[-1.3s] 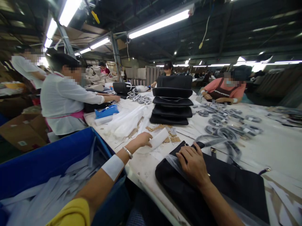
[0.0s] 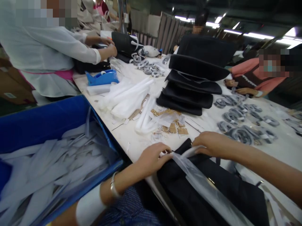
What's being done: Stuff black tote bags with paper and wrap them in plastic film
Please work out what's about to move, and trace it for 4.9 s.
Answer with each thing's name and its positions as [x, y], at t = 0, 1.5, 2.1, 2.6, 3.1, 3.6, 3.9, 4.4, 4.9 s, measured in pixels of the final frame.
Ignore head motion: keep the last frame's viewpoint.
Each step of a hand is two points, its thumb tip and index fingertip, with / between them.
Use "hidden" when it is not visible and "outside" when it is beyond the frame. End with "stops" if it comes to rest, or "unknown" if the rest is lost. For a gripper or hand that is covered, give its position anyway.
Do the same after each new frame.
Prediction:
black tote bag: [210, 191] [203, 172] [206, 172] [206, 168] [209, 165] [215, 174] [221, 192] [228, 214] [217, 206]
white foam strip: [182, 155] [174, 167] [184, 160] [180, 169] [187, 171] [180, 173] [175, 169] [173, 170] [195, 164]
left hand: [174, 155]/[174, 154] [165, 178]/[167, 170] [156, 170]/[157, 176] [151, 168]/[156, 172] [169, 161]/[170, 163] [171, 167]/[166, 168] [165, 165]/[166, 166] [174, 192]/[170, 180] [195, 189]/[201, 171]
right hand: [195, 146]/[195, 147] [187, 166]/[189, 169] [200, 154]/[192, 148] [201, 171]/[190, 166] [212, 185]/[197, 175] [200, 168]/[190, 162] [191, 165]/[183, 156] [187, 166]/[180, 147] [218, 225]/[225, 199]

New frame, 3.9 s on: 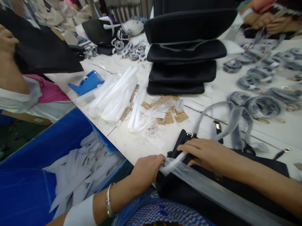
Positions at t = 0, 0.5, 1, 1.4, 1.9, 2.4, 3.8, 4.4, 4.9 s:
black tote bag: [226, 185] [241, 214] [232, 212] [219, 200] [216, 188] [226, 166] [227, 168] [247, 194] outside
white foam strip: [172, 165] [171, 167] [190, 166] hidden hidden hidden [179, 146] [186, 167] [188, 189]
coiled plastic-wrapped strap: hidden [266, 108] [266, 108] [266, 108] [266, 108] [271, 106] [228, 120] [278, 106] outside
left hand: [161, 162]/[163, 161] [171, 189]/[167, 177] [189, 190]/[194, 171] [190, 172]/[190, 156] [183, 178]/[189, 165] [190, 145]/[184, 150] [281, 79]/[244, 85] outside outside
right hand: [188, 160]/[178, 151] [182, 162]/[174, 142] [225, 218]/[232, 194] [236, 207]/[240, 184] [231, 204]/[241, 190] [293, 117]/[280, 116] [256, 115]/[245, 117] outside unknown

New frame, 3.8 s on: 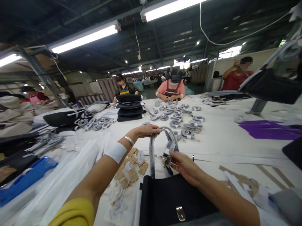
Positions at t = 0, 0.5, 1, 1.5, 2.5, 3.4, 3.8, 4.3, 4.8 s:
black tote bag: [178, 204] [184, 223] outside outside outside outside outside outside outside
white foam strip: [138, 207] outside outside outside outside outside hidden hidden hidden
coiled plastic-wrapped strap: [168, 157] [172, 142] [182, 150] [190, 161] [178, 166] [188, 177] [190, 175] [186, 179] [187, 178]
white and brown paper strip: hidden hidden hidden hidden [244, 189] [183, 193] [182, 190] [187, 206] [185, 212]
left hand: [164, 131]/[159, 134] [170, 140]/[170, 137] [176, 156]/[180, 152] [184, 179]/[182, 156] [183, 197]/[175, 176] [188, 212]/[187, 188] [187, 209]/[173, 167] [186, 214]/[183, 190] [184, 215]/[182, 196]
right hand: [168, 151]/[167, 153] [168, 148]/[169, 146] [186, 156]/[179, 153] [192, 180]/[186, 171] [245, 185]/[245, 181] [196, 222]/[186, 208] [193, 203]/[185, 194] [209, 219]/[195, 204] [189, 222]/[180, 197]

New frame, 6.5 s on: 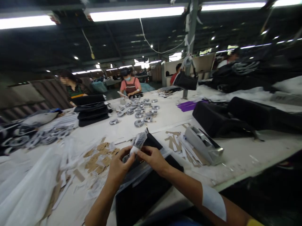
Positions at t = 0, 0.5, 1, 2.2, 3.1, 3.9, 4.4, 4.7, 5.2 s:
black tote bag: [145, 181] [147, 174] [146, 174] [145, 182] [144, 180] [148, 168] [150, 174] stops
white foam strip: hidden hidden hidden [109, 179] hidden [112, 186] [112, 187] stops
coiled plastic-wrapped strap: [139, 141] [138, 141] [136, 142] [142, 142] [136, 143] [130, 133] stops
white and brown paper strip: [134, 151] [135, 149] [134, 149] [134, 151] [126, 149] [121, 135] [121, 135] [121, 135] hidden
left hand: [136, 152]/[135, 148] [136, 150]/[132, 146] [134, 150]/[129, 146] [136, 154]/[133, 150] [134, 151]/[130, 146] [115, 160]/[115, 154] [123, 172]/[118, 161] [121, 172]/[117, 160] [137, 146]/[141, 145]
right hand: [138, 151]/[134, 149] [214, 144]/[217, 147] [227, 147]/[224, 149] [136, 151]/[139, 157] [139, 150]/[130, 148] [161, 147]/[161, 139] [159, 152]/[158, 141] [145, 157]/[142, 155] [141, 160]/[138, 160]

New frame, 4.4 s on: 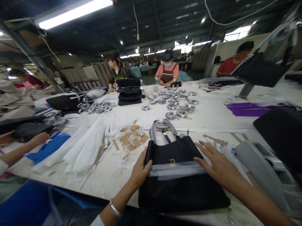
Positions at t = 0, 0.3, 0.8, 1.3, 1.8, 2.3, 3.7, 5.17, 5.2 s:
black tote bag: [179, 176] [178, 175] [178, 176] [177, 173] [175, 176] [176, 177] [176, 171] [175, 164] [174, 165]
white foam strip: [140, 169] [140, 169] [139, 170] [141, 166] hidden hidden [140, 173] [137, 177] [137, 178]
small translucent plastic sleeve: hidden hidden hidden hidden hidden hidden [166, 127] [167, 151] [168, 152]
left hand: [151, 160]/[147, 147] [150, 159]/[147, 146] [166, 139]/[171, 139] [165, 133]/[166, 130] [176, 145]/[176, 145] [178, 171]/[179, 171] [171, 145]/[173, 141] [171, 144]/[169, 141] [170, 144]/[169, 141]
right hand: [196, 158]/[195, 144] [175, 155]/[172, 151] [171, 157]/[167, 155] [174, 152]/[170, 151] [180, 178]/[173, 170] [186, 187]/[176, 177] [171, 131]/[168, 124] [170, 142]/[172, 144] [170, 142]/[172, 144]

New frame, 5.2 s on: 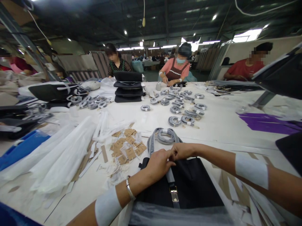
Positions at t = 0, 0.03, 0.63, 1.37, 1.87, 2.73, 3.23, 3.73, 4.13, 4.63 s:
black tote bag: [179, 198] [179, 199] [178, 201] outside [178, 225] [172, 201] [173, 205] [174, 209] [176, 206] [178, 200]
white foam strip: [125, 215] [124, 216] [125, 214] [127, 209] [128, 206] hidden hidden [126, 204] stops
left hand: [175, 164]/[173, 160] [175, 164]/[173, 161] [170, 161]/[171, 158] [170, 199]/[173, 188] [143, 171]/[146, 165] [161, 139]/[160, 138] [159, 132]/[159, 131] [159, 150]/[157, 155] [133, 137]/[131, 136] [136, 128]/[134, 127]
right hand: [174, 161]/[176, 163] [174, 161]/[176, 164] [172, 155]/[171, 156] [177, 178]/[170, 168] [163, 181]/[159, 173] [165, 155]/[159, 148] [159, 157]/[155, 144] [157, 162]/[152, 155] [159, 157]/[154, 154] [160, 158]/[154, 156]

